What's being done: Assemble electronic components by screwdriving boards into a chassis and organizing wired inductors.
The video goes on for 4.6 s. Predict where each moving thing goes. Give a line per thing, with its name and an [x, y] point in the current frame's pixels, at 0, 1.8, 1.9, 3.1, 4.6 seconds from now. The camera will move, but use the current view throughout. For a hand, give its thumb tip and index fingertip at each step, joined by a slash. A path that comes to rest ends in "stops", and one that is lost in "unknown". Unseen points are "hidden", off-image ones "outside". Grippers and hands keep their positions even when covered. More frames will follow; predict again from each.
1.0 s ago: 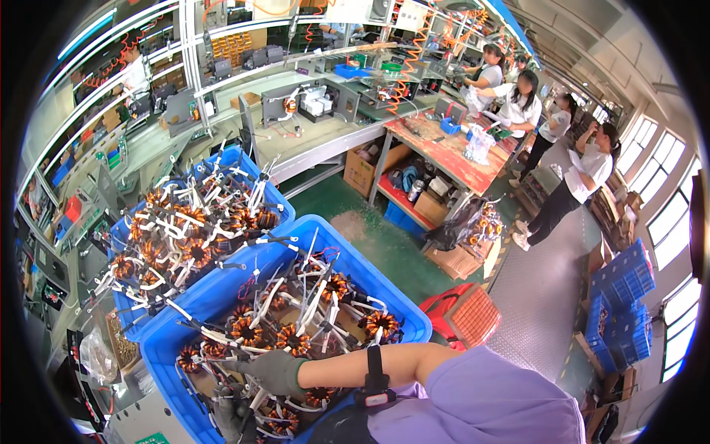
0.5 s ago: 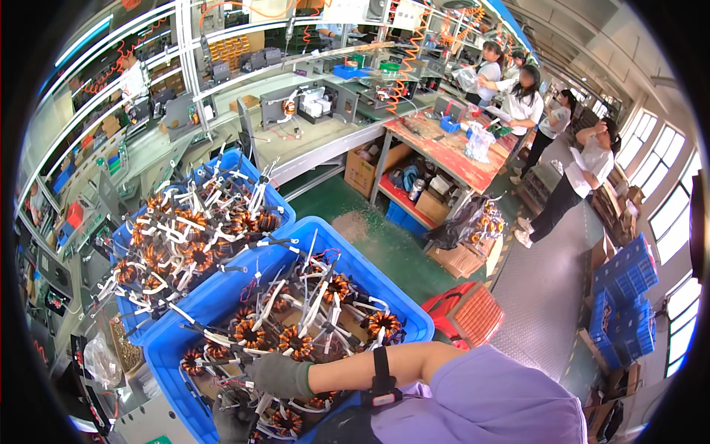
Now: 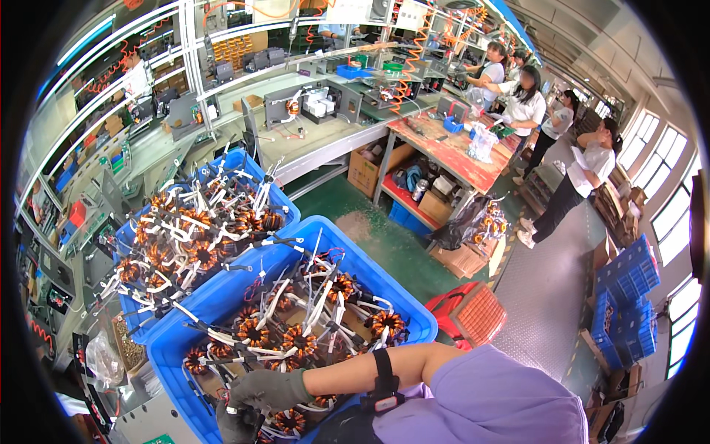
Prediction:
left hand: [252, 407]/[242, 395] [251, 406]/[245, 394] [250, 407]/[244, 394] [253, 402]/[256, 394] [188, 415]/[201, 405]
right hand: [248, 406]/[236, 406] [245, 397]/[250, 393] [245, 395]/[249, 391] [242, 388]/[244, 377] [261, 387]/[255, 380]

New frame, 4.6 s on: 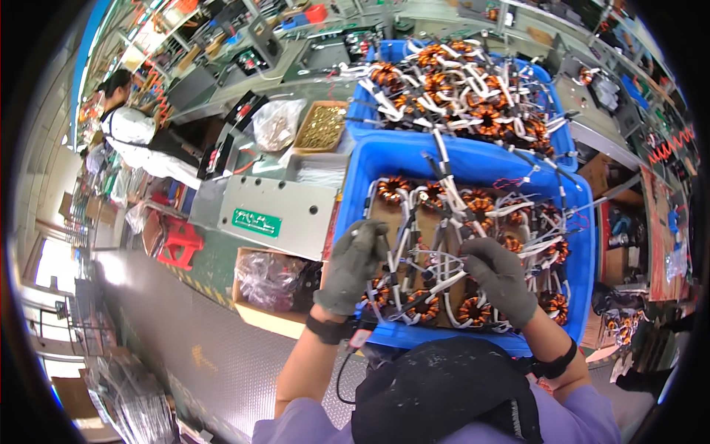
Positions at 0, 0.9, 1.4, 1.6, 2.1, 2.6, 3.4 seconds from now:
orange-handled cutting pliers: [245, 166] [245, 166] [245, 166] [255, 153] [254, 170] [261, 177] [335, 158]
left hand: [372, 225]/[390, 227] [283, 153]/[285, 151] [259, 160]/[257, 157] [264, 161]/[263, 157] [273, 159]/[271, 156] [277, 156]/[276, 159] [322, 152]/[322, 150]
right hand: [468, 263]/[465, 253] [549, 274]/[543, 272] [541, 252]/[538, 257] [534, 255]/[531, 262] [540, 262]/[538, 268] [551, 276]/[549, 283] [392, 230]/[404, 171]

